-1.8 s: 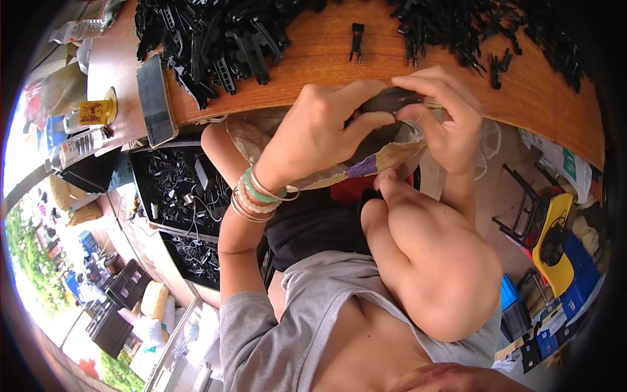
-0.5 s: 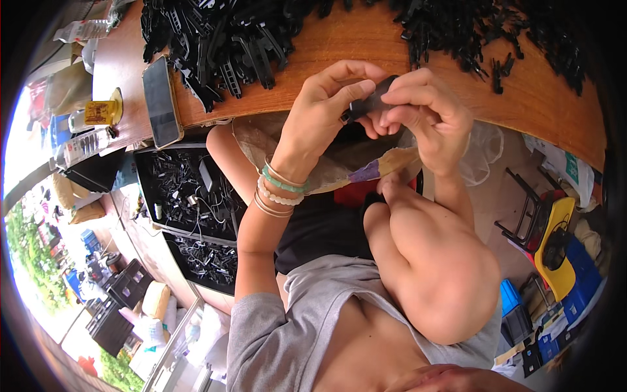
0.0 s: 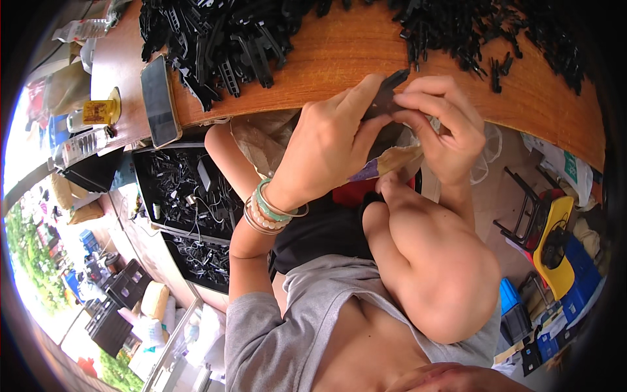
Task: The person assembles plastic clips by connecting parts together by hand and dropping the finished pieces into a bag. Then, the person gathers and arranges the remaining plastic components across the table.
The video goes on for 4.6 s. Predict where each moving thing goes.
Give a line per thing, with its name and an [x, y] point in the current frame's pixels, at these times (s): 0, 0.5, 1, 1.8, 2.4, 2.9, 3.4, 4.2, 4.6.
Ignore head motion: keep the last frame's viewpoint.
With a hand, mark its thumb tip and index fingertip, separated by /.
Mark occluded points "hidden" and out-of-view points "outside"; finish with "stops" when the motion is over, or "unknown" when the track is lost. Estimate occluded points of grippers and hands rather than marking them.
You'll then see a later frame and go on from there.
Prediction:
black plastic clip body: [385, 92] [389, 105] hidden hidden hidden hidden hidden hidden hidden
black plastic clip body: hidden hidden hidden hidden hidden [378, 53] [399, 89] [366, 126] hidden
small black clip lever: hidden hidden hidden hidden [432, 62] [418, 88] [421, 101] hidden hidden
black plastic clip body: hidden hidden hidden hidden hidden [378, 34] [378, 34] [378, 34] [390, 51]
left hand: [380, 119]/[381, 79] [379, 123]/[382, 92] [353, 127]/[348, 105] [389, 15]/outside [387, 51]/[405, 41] [374, 63]/[375, 47] [396, 116]/[398, 75] [376, 91]/[381, 67] [365, 46]/[389, 36]
right hand: [397, 109]/[400, 93] [403, 109]/[393, 82] [407, 79]/[416, 64] [419, 63]/[424, 57] [440, 69]/[440, 64] [425, 92]/[427, 80] [414, 100]/[427, 77] [393, 123]/[397, 97] [428, 84]/[440, 73]

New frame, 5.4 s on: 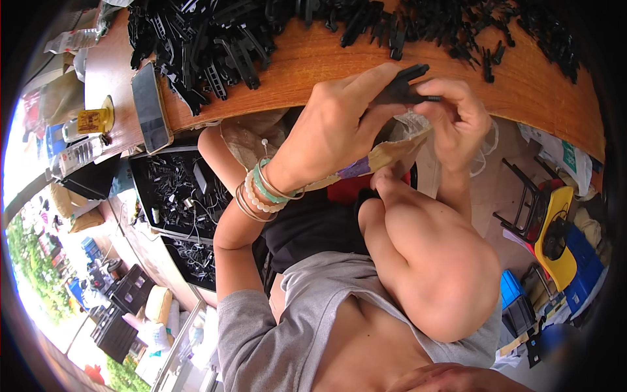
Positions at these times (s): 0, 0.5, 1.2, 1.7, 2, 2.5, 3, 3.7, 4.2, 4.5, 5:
black plastic clip body: [398, 84] [395, 89] [351, 120] hidden hidden hidden hidden hidden hidden hidden hidden
black plastic clip body: hidden hidden hidden hidden [309, 13] [383, 70] [386, 86] hidden hidden hidden hidden
small black clip lever: hidden hidden hidden hidden hidden [393, 82] [405, 93] hidden hidden hidden hidden
black plastic clip body: hidden hidden hidden hidden hidden hidden hidden hidden hidden [336, 14] [385, 60]
small black clip lever: hidden hidden hidden hidden hidden hidden [381, 40] [381, 40] [379, 37] [387, 30] [387, 78]
left hand: [391, 111]/[400, 67] [387, 112]/[392, 74] [358, 80]/[363, 63] [346, 51]/[369, 37] [310, 19]/[305, 14] [375, 79]/[376, 65] [383, 104]/[385, 72] [359, 2]/outside outside outside [371, 76]/[373, 63]
right hand: [411, 103]/[419, 82] [398, 106]/[407, 67] [384, 116]/[375, 96] [402, 62]/[397, 51] [398, 64]/[395, 52] [395, 80]/[398, 68] [400, 87]/[402, 64] [394, 70]/[386, 59] [392, 46]/[387, 35] [396, 38]/[391, 31] [385, 83]/[391, 71]

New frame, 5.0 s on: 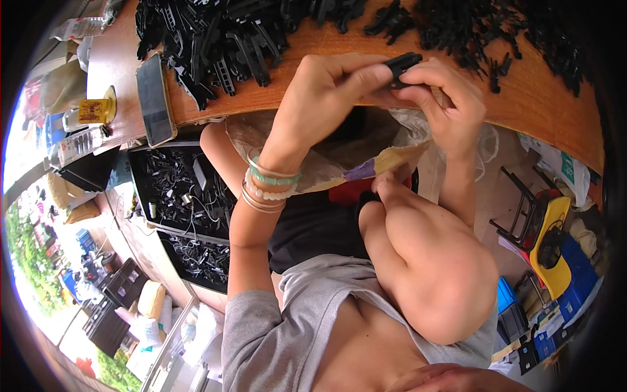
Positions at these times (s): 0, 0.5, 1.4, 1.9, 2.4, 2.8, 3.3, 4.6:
black plastic clip body: [398, 66] [402, 85] hidden hidden hidden hidden hidden hidden
small black clip lever: [402, 83] [422, 93] hidden hidden hidden hidden hidden hidden
black plastic clip body: hidden hidden hidden [382, 56] [403, 80] [408, 96] hidden hidden
small black clip lever: hidden hidden [404, 36] [391, 92] [416, 91] [424, 103] hidden hidden
black plastic clip body: hidden hidden hidden [345, 17] [345, 17] [345, 17] [345, 17] [389, 78]
small black clip lever: hidden hidden hidden [413, 36] [413, 36] [413, 36] [413, 36] [406, 88]
left hand: [384, 80]/[385, 67] [391, 102]/[397, 72] [386, 30]/[380, 20] [371, 59]/[374, 48] [405, 103]/[399, 68] [401, 117]/[403, 82] [363, 47]/[347, 39] [377, 91]/[383, 63]
right hand: [396, 88]/[404, 76] [408, 90]/[418, 62] [397, 51]/[401, 43] [406, 83]/[404, 76] [417, 86]/[425, 74] [409, 106]/[418, 79] [387, 93]/[386, 80] [410, 86]/[403, 58]

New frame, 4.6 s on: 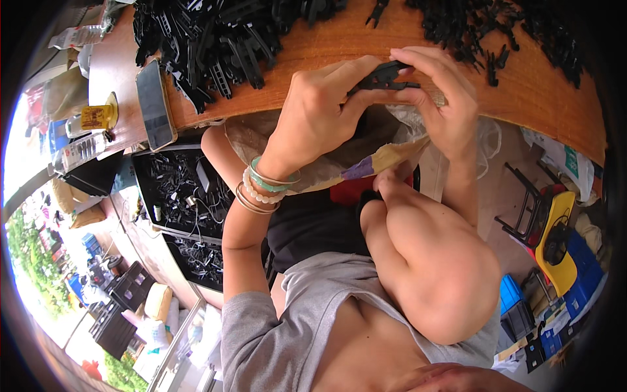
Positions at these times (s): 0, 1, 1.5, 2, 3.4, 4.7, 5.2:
black plastic clip body: hidden hidden [343, 38] [368, 64] [379, 96] hidden hidden
small black clip lever: [377, 12] [378, 40] [378, 55] [379, 78] [403, 100] hidden hidden
bunch of small black plastic parts: [453, 22] [453, 22] [453, 22] [453, 22] [453, 22] [404, 25] [403, 36]
left hand: [372, 90]/[376, 61] [326, 2]/outside [329, 45]/[326, 19] [342, 53]/[364, 49] [381, 112]/[382, 88] [368, 9]/outside [359, 2]/outside
right hand: [405, 83]/[395, 55] [370, 20]/[376, 14] [389, 69]/[387, 50] [398, 80]/[395, 72] [391, 103]/[398, 80] [393, 36]/[404, 9] [496, 48]/[505, 47]

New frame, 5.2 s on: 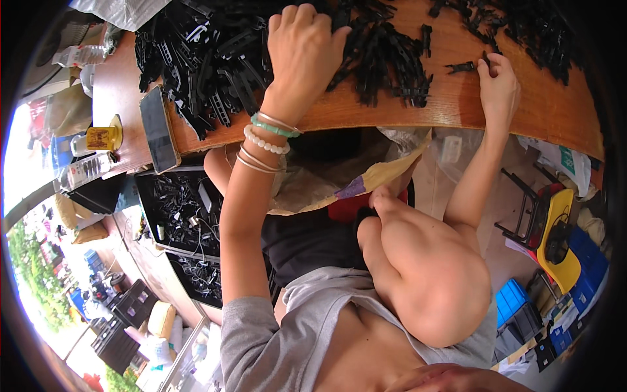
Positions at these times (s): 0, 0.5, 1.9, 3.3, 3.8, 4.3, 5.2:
black plastic clip body: hidden [357, 81] [340, 150] hidden hidden hidden hidden
small black clip lever: [487, 63] [427, 104] hidden hidden hidden hidden hidden
black plastic clip body: hidden hidden hidden [368, 125] [376, 135] hidden hidden
black plastic clip body: hidden hidden hidden [301, 80] [301, 80] [301, 80] [373, 126]
small black clip lever: hidden hidden hidden [422, 90] [422, 90] [422, 90] [389, 139]
left hand: [344, 28]/[330, 20] [355, 61]/[353, 59] [332, 120]/[324, 109] [372, 145]/[369, 117] [368, 153]/[371, 126] [315, 97]/[311, 94] [359, 131]/[367, 113]
right hand: [480, 57]/[489, 55] [424, 100]/[421, 83] [368, 148]/[357, 133] [379, 133]/[386, 120] [375, 145]/[384, 117] [375, 133]/[372, 118] [380, 144]/[384, 130]

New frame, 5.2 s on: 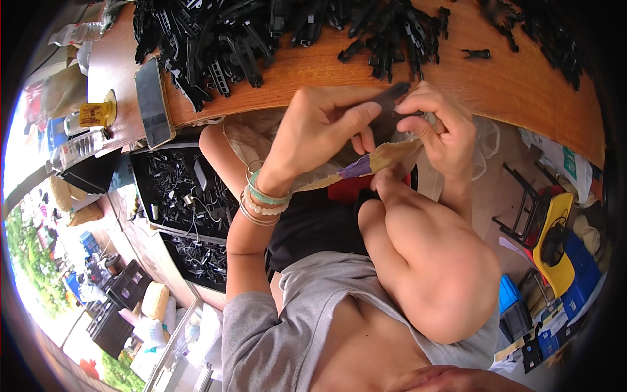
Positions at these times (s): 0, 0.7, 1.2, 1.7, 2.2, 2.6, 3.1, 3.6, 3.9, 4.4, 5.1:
black plastic clip body: [386, 101] [389, 112] [349, 136] hidden hidden hidden hidden hidden hidden hidden hidden
black plastic clip body: hidden hidden [315, 22] [311, 23] [348, 85] [377, 92] [393, 112] hidden hidden hidden hidden
small black clip lever: hidden hidden hidden [404, 69] [406, 85] [404, 98] [413, 115] hidden hidden hidden hidden
black plastic clip body: hidden hidden hidden hidden [300, 26] [300, 26] [300, 26] [300, 26] [312, 44] [330, 75] [360, 97]
small black clip lever: hidden hidden hidden hidden hidden hidden hidden hidden hidden [401, 52] [384, 108]
left hand: [370, 105]/[379, 88] [384, 133]/[383, 100] [353, 99]/[348, 79] [324, 20]/[305, 16] [333, 67]/[350, 69] [383, 115]/[381, 89] [377, 129]/[385, 95] [328, 79]/[322, 60] [317, 27]/[300, 30] [318, 81]/[339, 62] [370, 119]/[369, 93]
right hand: [393, 121]/[397, 107] [390, 120]/[397, 91] [371, 122]/[375, 100] [393, 68]/[402, 57] [410, 92]/[404, 77] [397, 99]/[397, 89] [393, 115]/[404, 94] [397, 71]/[399, 59] [396, 75]/[383, 60] [393, 57]/[401, 46] [388, 109]/[389, 95]

